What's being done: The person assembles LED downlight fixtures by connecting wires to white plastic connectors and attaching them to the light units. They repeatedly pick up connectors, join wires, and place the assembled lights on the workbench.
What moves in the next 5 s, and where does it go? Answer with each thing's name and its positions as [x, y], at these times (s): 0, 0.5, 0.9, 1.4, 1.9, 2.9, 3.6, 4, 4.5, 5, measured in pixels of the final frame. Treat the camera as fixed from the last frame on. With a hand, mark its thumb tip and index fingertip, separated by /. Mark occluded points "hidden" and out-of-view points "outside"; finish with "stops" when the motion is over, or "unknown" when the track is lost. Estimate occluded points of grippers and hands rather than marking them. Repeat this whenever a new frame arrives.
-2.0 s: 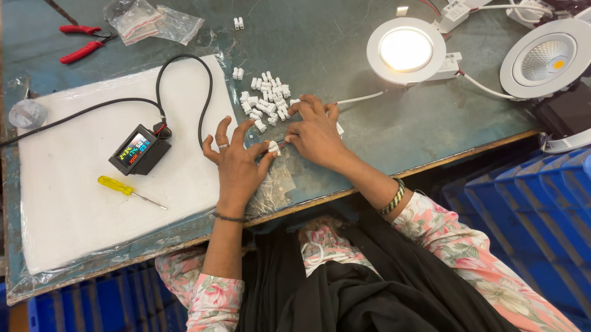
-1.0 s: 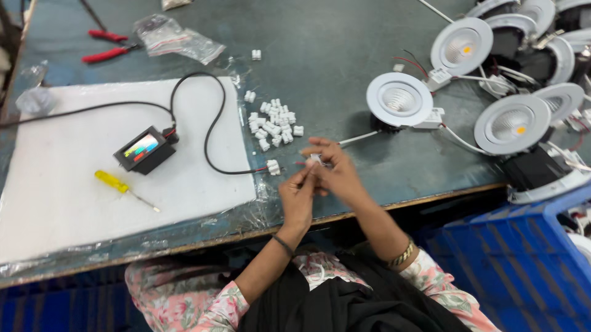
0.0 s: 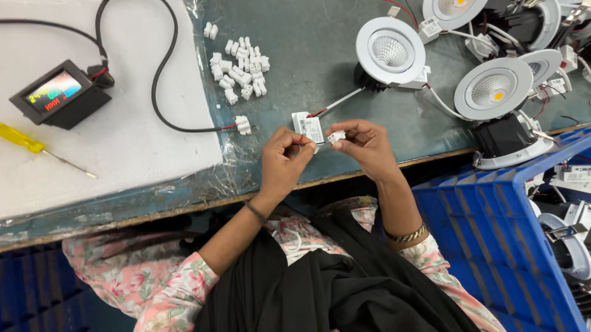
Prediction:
white LED downlight with driver: [390, 52] [390, 50] [388, 51] [392, 51] [390, 48] [386, 48] outside outside outside hidden
small white wire connector: [337, 137] [332, 142] [328, 138] [326, 145] [326, 145] [267, 97] stops
left hand: [311, 144]/[308, 145] [312, 147]/[310, 147] [313, 146]/[310, 146] [318, 149]/[316, 143] [314, 145]/[310, 147] [278, 167]/[277, 149] [262, 144]/[258, 135] [256, 160]/[264, 158] [257, 162]/[247, 152] [265, 162]/[245, 151]
right hand: [335, 144]/[333, 128] [333, 148]/[331, 134] [325, 145]/[332, 124] [334, 144]/[333, 136] [327, 146]/[328, 135] [303, 139]/[310, 101] [352, 9]/outside outside outside [415, 45]/[427, 26]

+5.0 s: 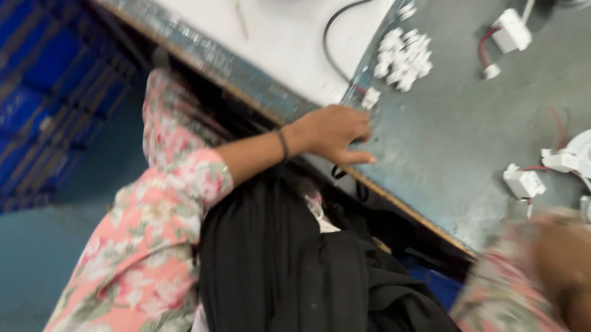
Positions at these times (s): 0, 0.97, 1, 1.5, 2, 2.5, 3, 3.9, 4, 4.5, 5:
white LED downlight with driver: [586, 210] [586, 210] [586, 210] [586, 210] outside [570, 242] [589, 205] [549, 242] [534, 246] [554, 260] outside
left hand: [372, 158]/[357, 138] [357, 160]/[369, 141] [358, 159]/[370, 139] [369, 169]/[388, 152] [368, 169]/[390, 150] [438, 203]/[462, 184] [556, 207]/[590, 200] [489, 114]/[501, 99] [471, 127]/[493, 113] [521, 261]/[557, 268] [552, 167]/[588, 144]
right hand: outside [530, 263]/[543, 259] [532, 268]/[545, 264] [530, 153]/[531, 154] [531, 141]/[544, 155] [472, 106]/[481, 106] [425, 120]/[431, 103] [457, 114]/[458, 110] [442, 129]/[451, 120] [455, 129]/[457, 123] [430, 125]/[438, 122]

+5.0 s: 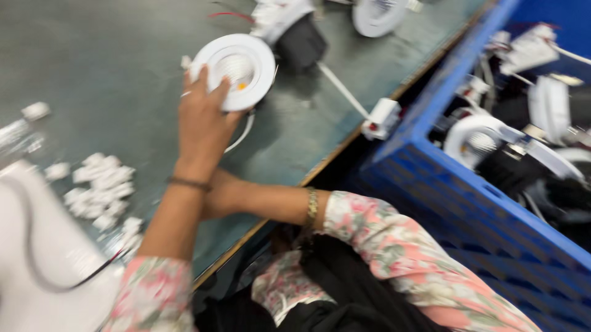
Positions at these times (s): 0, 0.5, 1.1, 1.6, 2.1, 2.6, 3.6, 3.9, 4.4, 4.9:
white LED downlight with driver: [234, 73] [217, 87] [192, 108] [205, 85] [222, 73] [200, 99] [235, 114] [243, 116] [244, 98] [246, 80]
left hand: [248, 112]/[227, 81] [126, 161]/[93, 131] [153, 257]/[152, 250] [160, 242]/[162, 240] [162, 232]/[161, 239] [102, 303]/[91, 305] [136, 244]/[121, 229] [96, 252]/[80, 236] [141, 269]/[122, 263] [143, 247]/[136, 245]
right hand: [181, 212]/[182, 198] [178, 215]/[175, 212] [173, 239]/[168, 236] [168, 240]/[171, 231] [162, 228]/[167, 220] [147, 237]/[148, 230] [145, 205]/[152, 201] [155, 227]/[160, 227] stops

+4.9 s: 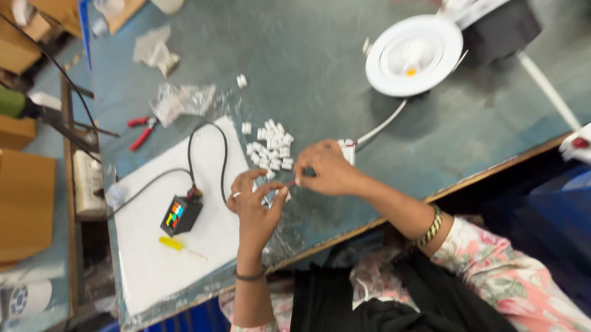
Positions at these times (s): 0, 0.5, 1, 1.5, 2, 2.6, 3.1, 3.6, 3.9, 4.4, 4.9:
white LED downlight with driver: [414, 56] [401, 56] [400, 62] [398, 60] [409, 68] [407, 97] [411, 100] [407, 103] [408, 98] [410, 88] [405, 83]
left hand: [286, 191]/[282, 187] [284, 186]/[281, 188] [287, 186]/[283, 185] [285, 174]/[287, 177] [268, 207]/[266, 211] [263, 215]/[263, 219] [269, 214]/[268, 217] [271, 215]/[269, 219] [273, 215]/[270, 216] [272, 214]/[270, 216] [304, 196]/[298, 181]
right hand: [299, 182]/[302, 180] [298, 180]/[294, 177] [298, 184]/[297, 182] [293, 173]/[298, 173] [300, 179]/[298, 181] [304, 181]/[305, 176] [304, 183]/[306, 176] [302, 183]/[304, 174] [300, 181]/[300, 180] [301, 182]/[301, 182] [295, 168]/[297, 167]

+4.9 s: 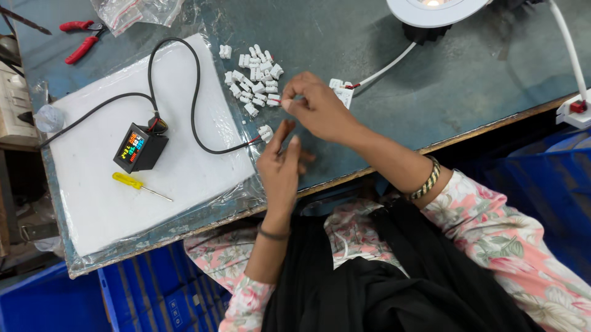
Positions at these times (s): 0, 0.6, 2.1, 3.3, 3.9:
white LED downlight with driver: [434, 7] outside outside outside outside
left hand: [294, 140]/[287, 122] [306, 128]/[308, 129] [325, 130]/[327, 132] [331, 131]/[331, 134] [334, 133]/[334, 134]
right hand: [286, 106]/[288, 105] [279, 55]/[275, 46] [340, 126]/[329, 111] [349, 124]/[339, 112] [346, 127]/[342, 112]

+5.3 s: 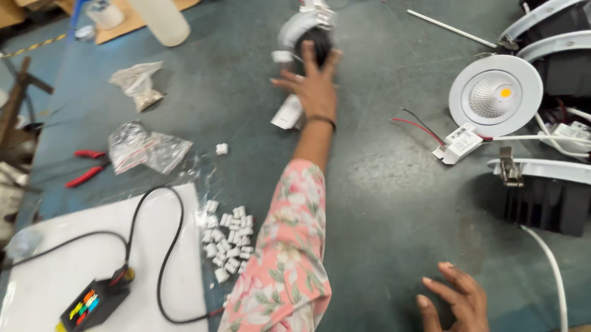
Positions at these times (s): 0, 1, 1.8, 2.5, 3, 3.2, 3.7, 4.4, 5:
white LED downlight with driver: [545, 192] [398, 206] [434, 235] [428, 232] [425, 240] [420, 238] [420, 239] [422, 243] [418, 239]
left hand: [333, 86]/[334, 48] [398, 233]/[389, 210] outside/[347, 325] outside outside outside outside outside outside
right hand: [421, 291]/[429, 282] outside outside outside/[371, 324] outside outside outside outside outside

